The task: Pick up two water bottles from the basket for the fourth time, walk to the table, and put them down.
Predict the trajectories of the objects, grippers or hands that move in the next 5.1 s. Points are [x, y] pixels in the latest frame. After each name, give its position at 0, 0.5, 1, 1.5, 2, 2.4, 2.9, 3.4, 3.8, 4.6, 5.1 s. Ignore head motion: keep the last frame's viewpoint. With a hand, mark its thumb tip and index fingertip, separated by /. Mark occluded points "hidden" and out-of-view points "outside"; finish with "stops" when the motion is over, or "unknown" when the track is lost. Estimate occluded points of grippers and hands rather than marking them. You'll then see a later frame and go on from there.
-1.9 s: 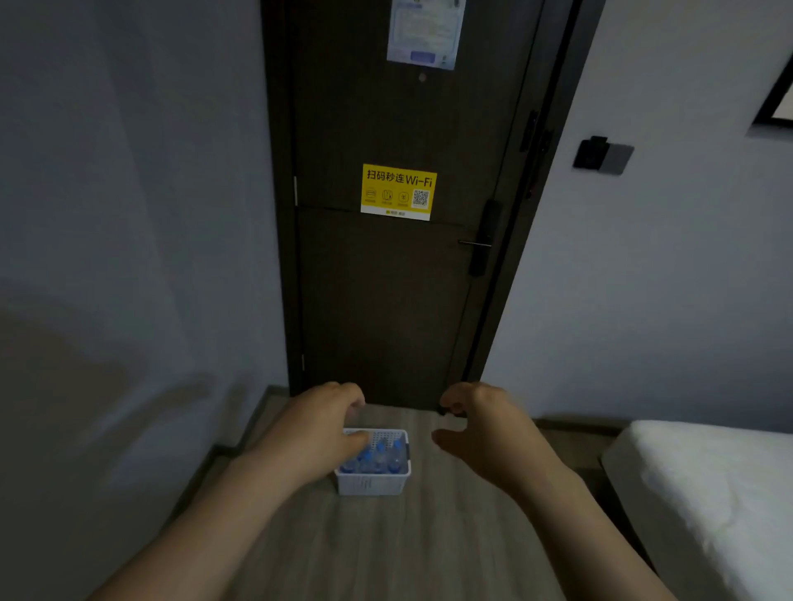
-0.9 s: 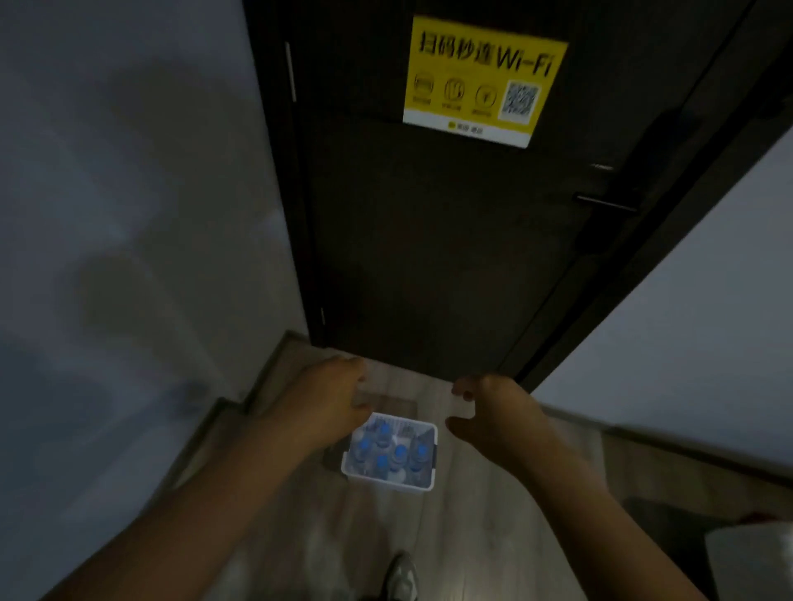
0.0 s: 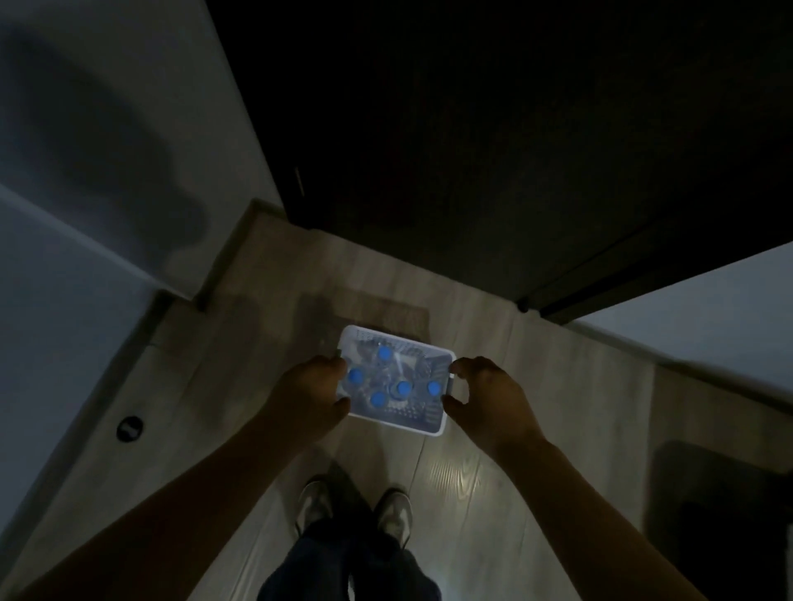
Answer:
blue-capped water bottle: [357, 377] [357, 377] [355, 381] [353, 380] [352, 379] [349, 366] [275, 372] hidden hidden hidden hidden
blue-capped water bottle: [401, 390] [401, 390] [399, 387] [399, 388] [403, 385] [413, 383] [432, 375] hidden hidden hidden hidden
left hand: [352, 394]/[344, 376] [356, 387]/[353, 370] [361, 386]/[359, 367] [361, 385]/[358, 373] [357, 381]/[355, 367] [346, 378]/[340, 362] [256, 387]/[234, 331] unknown
right hand: [438, 396]/[447, 363] [399, 397]/[404, 378] [396, 393]/[398, 377] [399, 391]/[399, 379] [404, 387]/[405, 372] [416, 386]/[423, 367] [450, 382]/[462, 329] unknown

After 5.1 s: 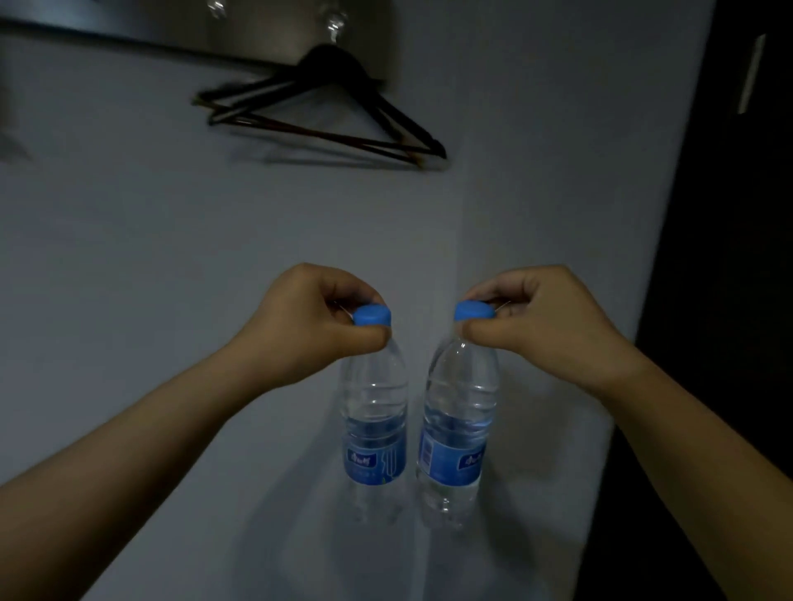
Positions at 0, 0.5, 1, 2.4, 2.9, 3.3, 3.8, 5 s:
blue-capped water bottle: [374, 419] outside hidden hidden hidden hidden hidden hidden
blue-capped water bottle: [458, 419] [52, 458] outside hidden hidden hidden hidden hidden
left hand: [386, 334]/[392, 317] outside unknown
right hand: [454, 329]/[455, 306] [43, 317]/[48, 286] outside unknown

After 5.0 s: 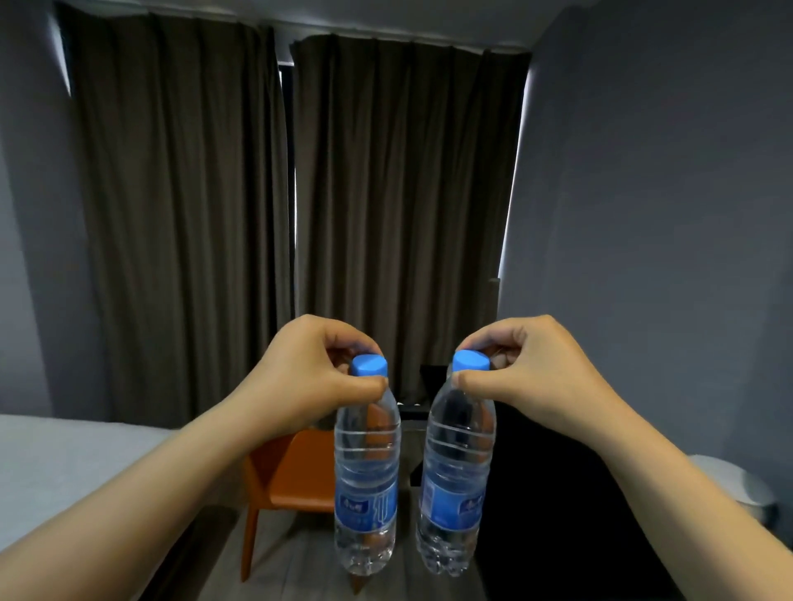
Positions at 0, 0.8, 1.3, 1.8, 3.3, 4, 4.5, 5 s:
blue-capped water bottle: [367, 471] [366, 362] [413, 356] [428, 367] [463, 389] stops
blue-capped water bottle: [457, 468] [419, 379] [454, 374] [462, 381] [479, 399] stops
left hand: [386, 385]/[390, 364] [375, 328]/[380, 319] [420, 332]/[422, 325] [434, 348]/[434, 343] [466, 374]/[468, 369] stops
right hand: [455, 381]/[456, 366] [416, 333]/[416, 321] [451, 344]/[453, 337] [461, 356]/[462, 348] [480, 378]/[483, 372] [480, 372]/[484, 369] [481, 375]/[485, 371] [485, 379]/[492, 377]

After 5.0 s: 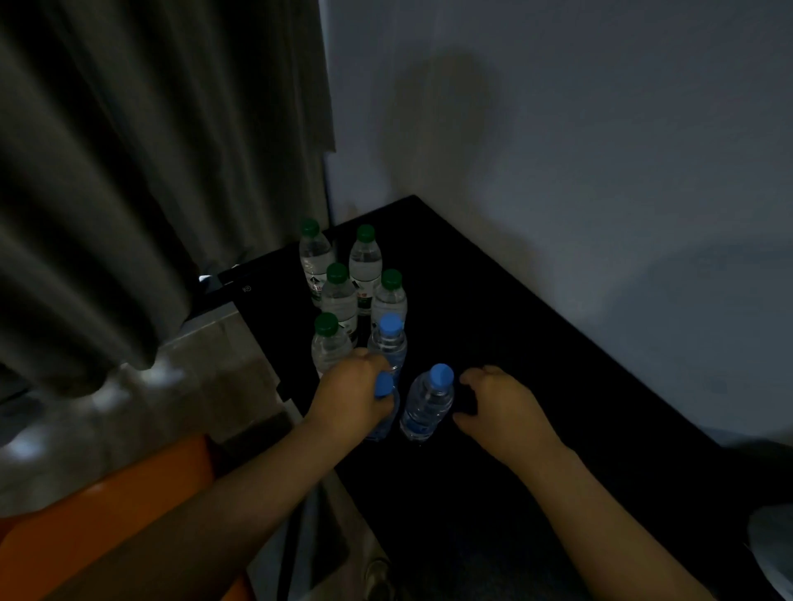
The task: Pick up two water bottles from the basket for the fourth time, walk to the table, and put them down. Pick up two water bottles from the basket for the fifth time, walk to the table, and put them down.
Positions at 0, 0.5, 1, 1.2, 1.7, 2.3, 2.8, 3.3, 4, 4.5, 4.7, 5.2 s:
left hand: [388, 392]/[385, 378] [423, 422]/[430, 388] outside outside unknown
right hand: [452, 407]/[458, 381] [484, 488]/[499, 463] outside outside unknown

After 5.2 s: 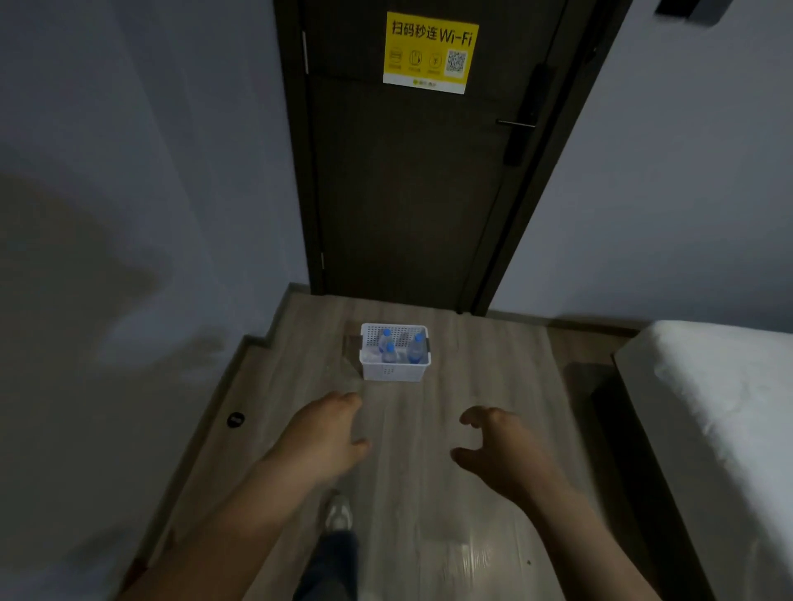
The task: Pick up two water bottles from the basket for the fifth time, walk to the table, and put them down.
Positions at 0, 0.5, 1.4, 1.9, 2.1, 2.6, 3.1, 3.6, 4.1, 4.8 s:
blue-capped water bottle: [389, 353] [389, 353] [389, 353] [389, 353] [389, 353] [389, 353] [388, 345] [384, 289] [376, 203] [377, 119]
blue-capped water bottle: [418, 348] [418, 348] [418, 348] [418, 348] [418, 348] [418, 348] [415, 345] [408, 286] [407, 196] [394, 113]
left hand: [373, 435]/[363, 403] [370, 299]/[366, 287] [396, 262]/[387, 263] [394, 309]/[382, 304] [395, 329]/[384, 323] [397, 356]/[384, 349] [396, 341]/[388, 339] [392, 285]/[386, 281] [377, 195]/[378, 196] [360, 90]/[362, 97]
right hand: [447, 450]/[455, 413] [428, 313]/[435, 299] [442, 266]/[442, 259] [427, 302]/[428, 295] [422, 322]/[424, 314] [411, 344]/[414, 335] [409, 338]/[411, 332] [405, 276]/[405, 271] [406, 178]/[407, 174] [373, 80]/[383, 87]

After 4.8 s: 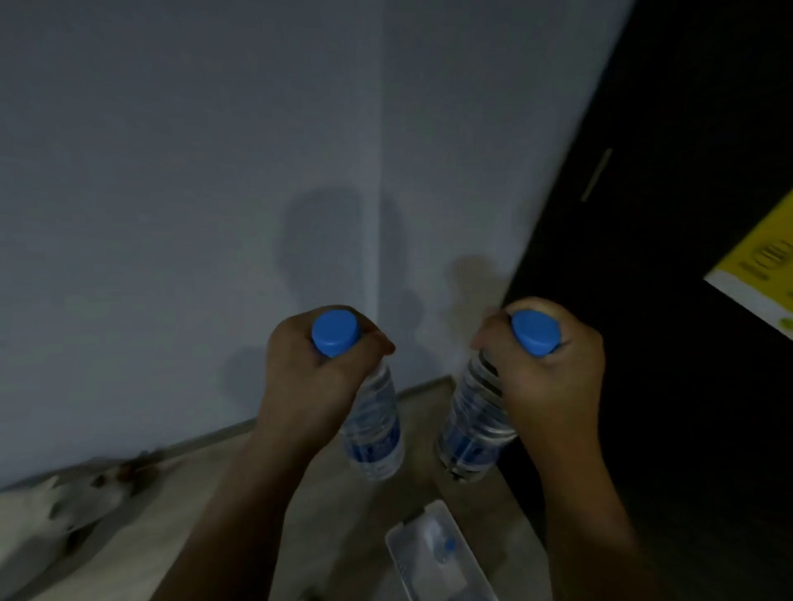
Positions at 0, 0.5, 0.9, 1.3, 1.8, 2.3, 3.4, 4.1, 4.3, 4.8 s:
blue-capped water bottle: [365, 409] outside hidden hidden hidden hidden hidden hidden hidden hidden
blue-capped water bottle: [486, 406] [41, 460] hidden hidden hidden hidden hidden hidden hidden hidden
left hand: [379, 334]/[385, 346] outside unknown
right hand: [482, 321]/[493, 347] outside/[59, 366] unknown

